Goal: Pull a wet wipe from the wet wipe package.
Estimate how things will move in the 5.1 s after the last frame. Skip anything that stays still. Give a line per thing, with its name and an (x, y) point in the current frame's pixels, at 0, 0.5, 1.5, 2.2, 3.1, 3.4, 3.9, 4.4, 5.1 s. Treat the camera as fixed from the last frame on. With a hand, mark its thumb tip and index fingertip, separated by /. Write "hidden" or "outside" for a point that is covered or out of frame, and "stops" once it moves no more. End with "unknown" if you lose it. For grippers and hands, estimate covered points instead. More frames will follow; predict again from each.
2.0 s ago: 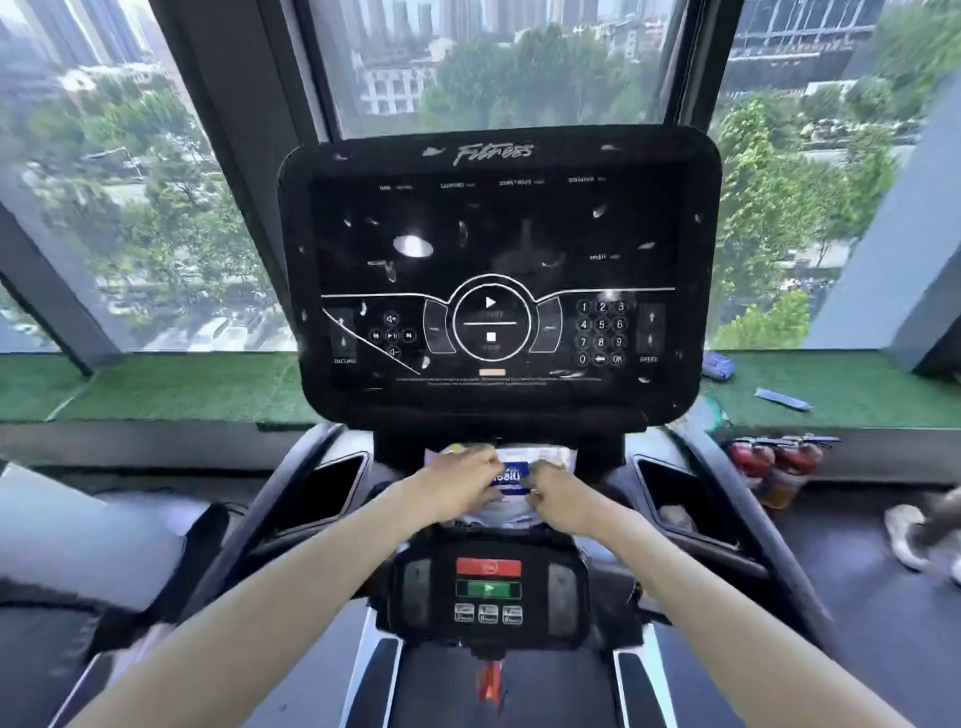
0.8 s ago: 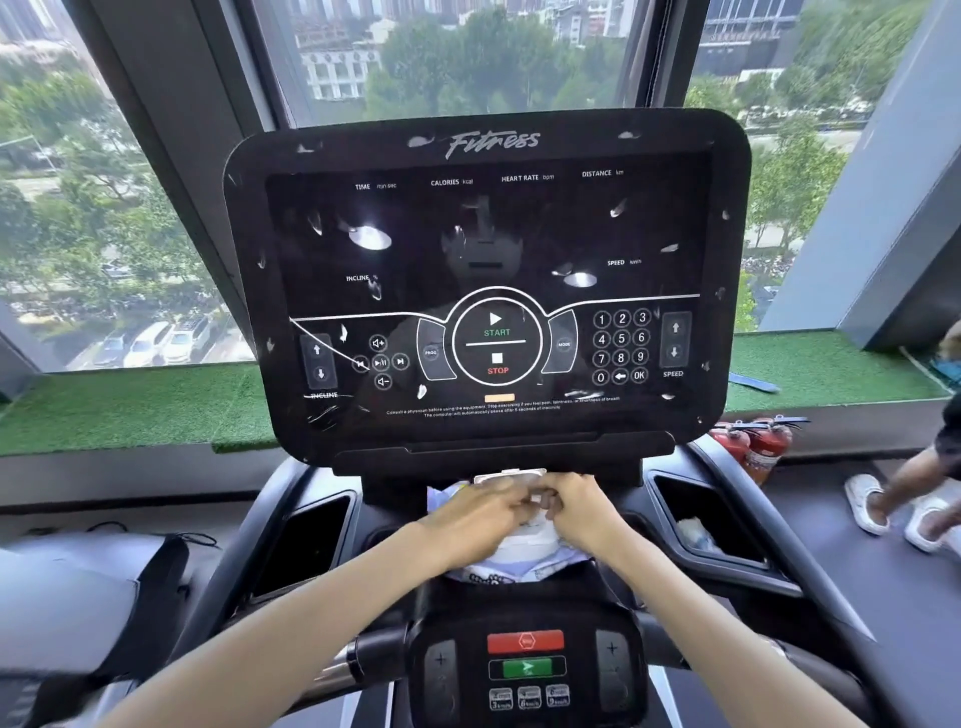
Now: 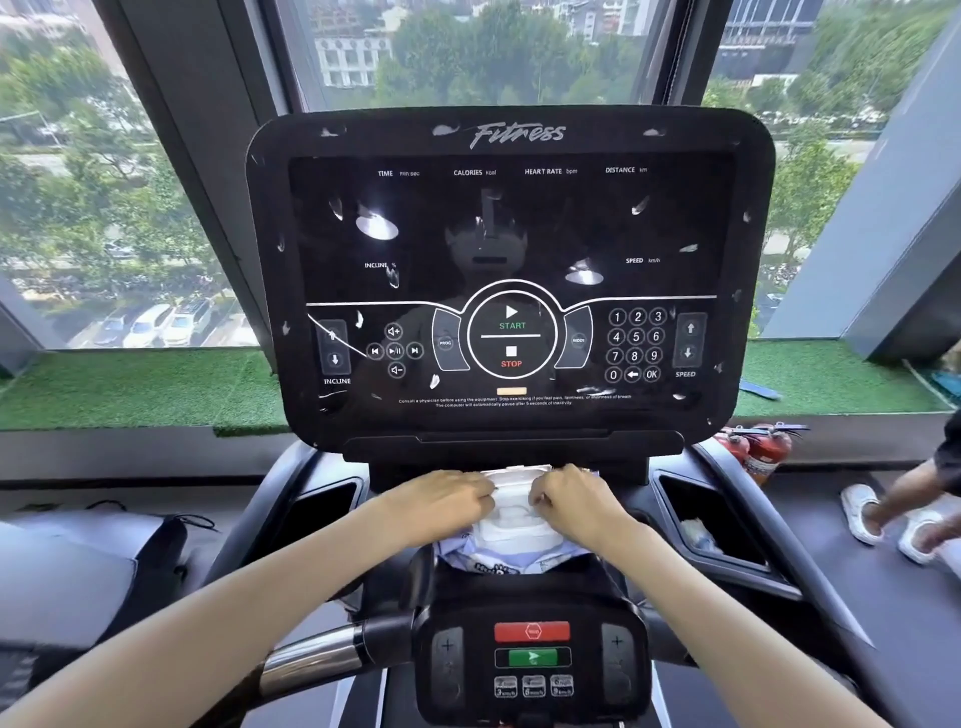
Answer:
white wet wipe: hidden hidden hidden (516, 498) (532, 475) (546, 452) (640, 544) (591, 551) (610, 532)
left hand: (467, 508)/(473, 506) (492, 510)/(480, 505) (492, 496)/(489, 486) (498, 510)/(499, 503) (533, 505)/(496, 504) (515, 498)/(502, 497) (530, 505)/(534, 509) (521, 506)/(537, 500) (541, 537)/(543, 526)
right hand: (542, 495)/(529, 497) (526, 506)/(523, 502) (522, 494)/(514, 487) (530, 496)/(522, 485) (536, 439)/(536, 454) (564, 389)/(559, 407) (575, 472)/(580, 495) (578, 522)/(537, 523) (562, 479)/(561, 478)

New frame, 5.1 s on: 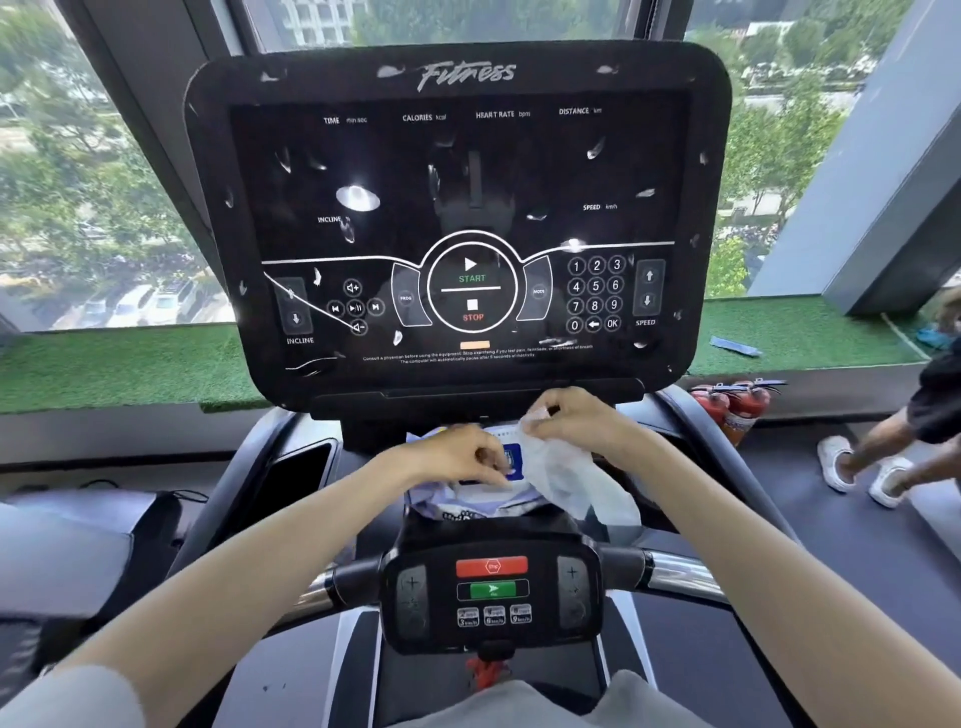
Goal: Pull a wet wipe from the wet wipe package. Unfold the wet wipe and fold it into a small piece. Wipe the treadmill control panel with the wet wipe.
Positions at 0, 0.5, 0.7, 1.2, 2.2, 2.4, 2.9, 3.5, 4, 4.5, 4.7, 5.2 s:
purple wet wipe package with flip lid: (493, 479) (490, 460) stops
white wet wipe: (571, 474) (504, 335) (469, 298) (468, 259) (467, 269) (466, 232) (464, 236) (350, 221) (266, 196) (130, 106) (181, 74) (204, 97)
left hand: (507, 483)/(509, 472) (480, 283)/(506, 285) (436, 234)/(475, 237) (434, 243)/(458, 220) (454, 239)/(450, 259) (445, 188)/(443, 196) (430, 192)/(421, 202) (336, 203)/(310, 175) (258, 216)/(256, 163) (136, 112)/(113, 86) (152, 80)/(175, 64) (196, 108)/(219, 103)
right hand: (524, 426)/(525, 426) (500, 299)/(499, 276) (512, 238)/(510, 254) (495, 237)/(477, 214) (513, 184)/(464, 173) (542, 165)/(486, 198) (469, 217)/(481, 188) (354, 197)/(379, 218) (276, 168)/(267, 195) (253, 176)/(253, 147) (292, 207)/(263, 144) (323, 225)/(280, 162)

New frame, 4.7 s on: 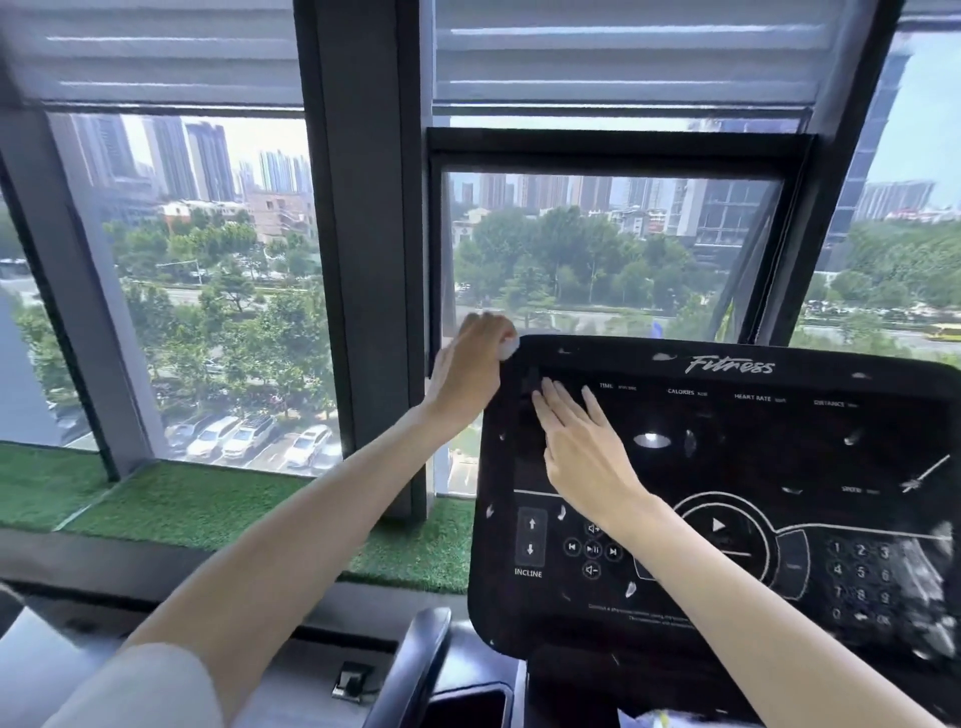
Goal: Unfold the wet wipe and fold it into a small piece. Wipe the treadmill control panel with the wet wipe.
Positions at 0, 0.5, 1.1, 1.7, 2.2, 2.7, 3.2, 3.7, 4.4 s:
white wet wipe: (508, 347) (511, 359) (515, 446) (515, 487) (507, 428) (507, 463) (491, 526) (491, 469) (506, 499)
left hand: (484, 348)/(506, 341) (503, 366)/(520, 364) (496, 442)/(517, 445) (499, 479)/(520, 483) (499, 437)/(515, 431) (487, 465)/(505, 465) (457, 529)/(490, 532) (466, 479)/(491, 475) (493, 514)/(506, 503)
right hand: (558, 448)/(544, 395) (579, 467)/(550, 409) (571, 448)/(543, 387) (576, 453)/(541, 394) (593, 492)/(549, 427) (596, 532)/(564, 470) (578, 519)/(558, 463) (581, 520)/(558, 463) (584, 530)/(560, 472)

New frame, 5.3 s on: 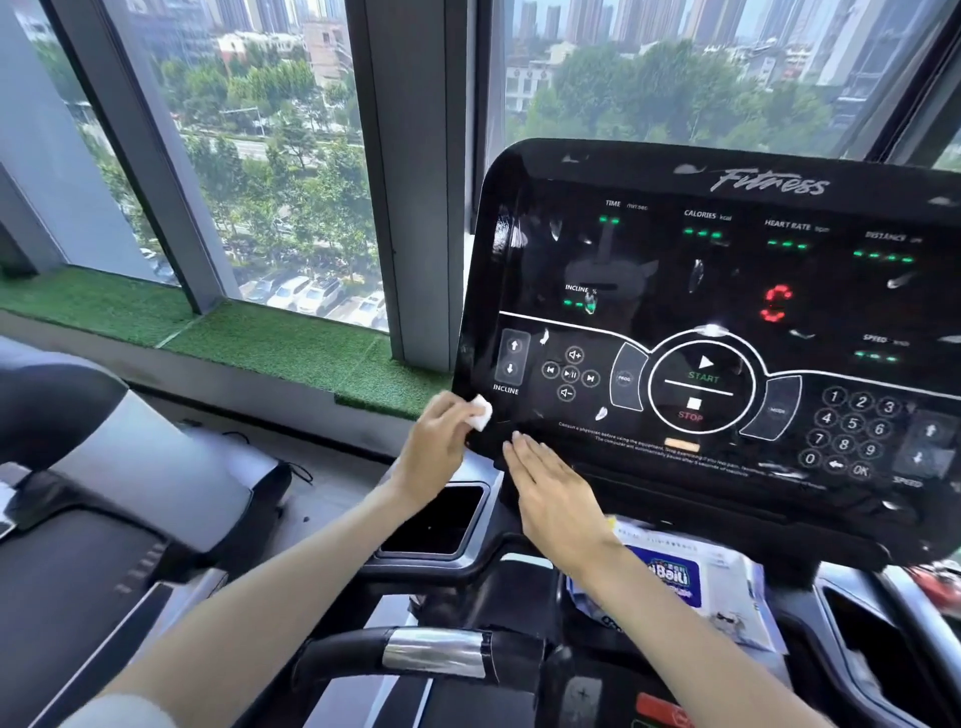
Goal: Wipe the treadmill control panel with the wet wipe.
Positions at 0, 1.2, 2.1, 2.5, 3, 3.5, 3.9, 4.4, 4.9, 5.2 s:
white wet wipe: (479, 413) (446, 404) (489, 200) (533, 133) (614, 145) (555, 119) (652, 140) (624, 116) (736, 138) (748, 145)
left hand: (460, 421)/(476, 411) (431, 422)/(448, 410) (484, 212)/(497, 220) (526, 151)/(537, 137) (603, 158)/(618, 145) (555, 133)/(567, 114) (639, 151)/(658, 143) (631, 121)/(632, 113) (735, 146)/(740, 135) (747, 155)/(749, 144)
right hand: (533, 515)/(515, 456) (534, 489)/(516, 463) (607, 341)/(607, 275) (667, 320)/(658, 246) (670, 310)/(658, 242) (671, 307)/(657, 236) (674, 311)/(655, 238) (775, 266)/(764, 168) (792, 303)/(783, 215) (802, 293)/(784, 210)

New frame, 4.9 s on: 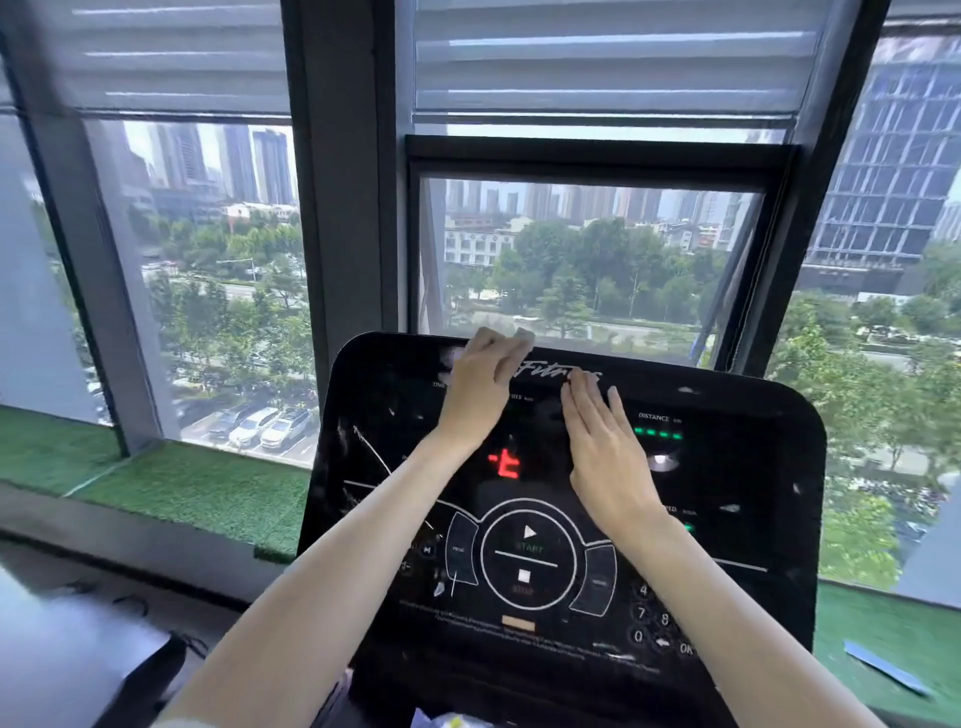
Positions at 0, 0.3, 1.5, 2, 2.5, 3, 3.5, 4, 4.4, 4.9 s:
white wet wipe: (521, 339) (532, 344) (548, 347) (527, 336) (580, 349) (611, 350) (593, 348) (650, 346) (614, 349) (734, 381)
left hand: (519, 346)/(526, 336) (530, 353)/(535, 342) (550, 356)/(553, 352) (530, 337)/(530, 332) (585, 358)/(588, 342) (614, 356)/(612, 344) (608, 352)/(603, 341) (657, 347)/(651, 356) (622, 353)/(625, 348) (735, 385)/(736, 380)
right hand: (597, 472)/(576, 396) (602, 464)/(576, 392) (643, 463)/(612, 386) (682, 493)/(652, 411) (681, 501)/(655, 414) (683, 503)/(652, 415) (712, 484)/(679, 404) (771, 527)/(742, 439) (759, 532)/(740, 441) (763, 532)/(741, 441)

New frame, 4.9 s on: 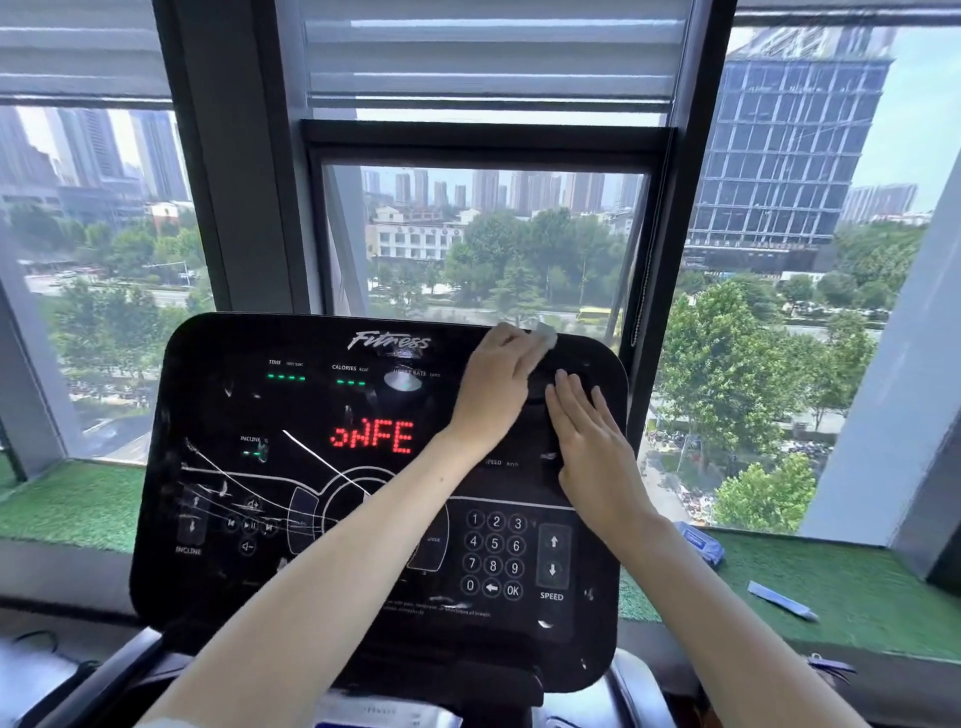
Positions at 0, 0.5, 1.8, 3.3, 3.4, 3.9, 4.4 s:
white wet wipe: (544, 336) (491, 317) (487, 363) (648, 403) (652, 416) (604, 350) (635, 428)
left hand: (542, 339)/(548, 336) (492, 324)/(496, 319) (477, 354)/(477, 349) (630, 401)/(652, 401) (649, 409)/(648, 428) (585, 370)/(616, 355) (609, 436)/(649, 436)
right hand: (580, 475)/(559, 393) (581, 470)/(559, 391) (576, 389)/(569, 390) (652, 473)/(642, 436) (654, 479)/(645, 442) (638, 480)/(623, 437) (631, 528)/(610, 460)

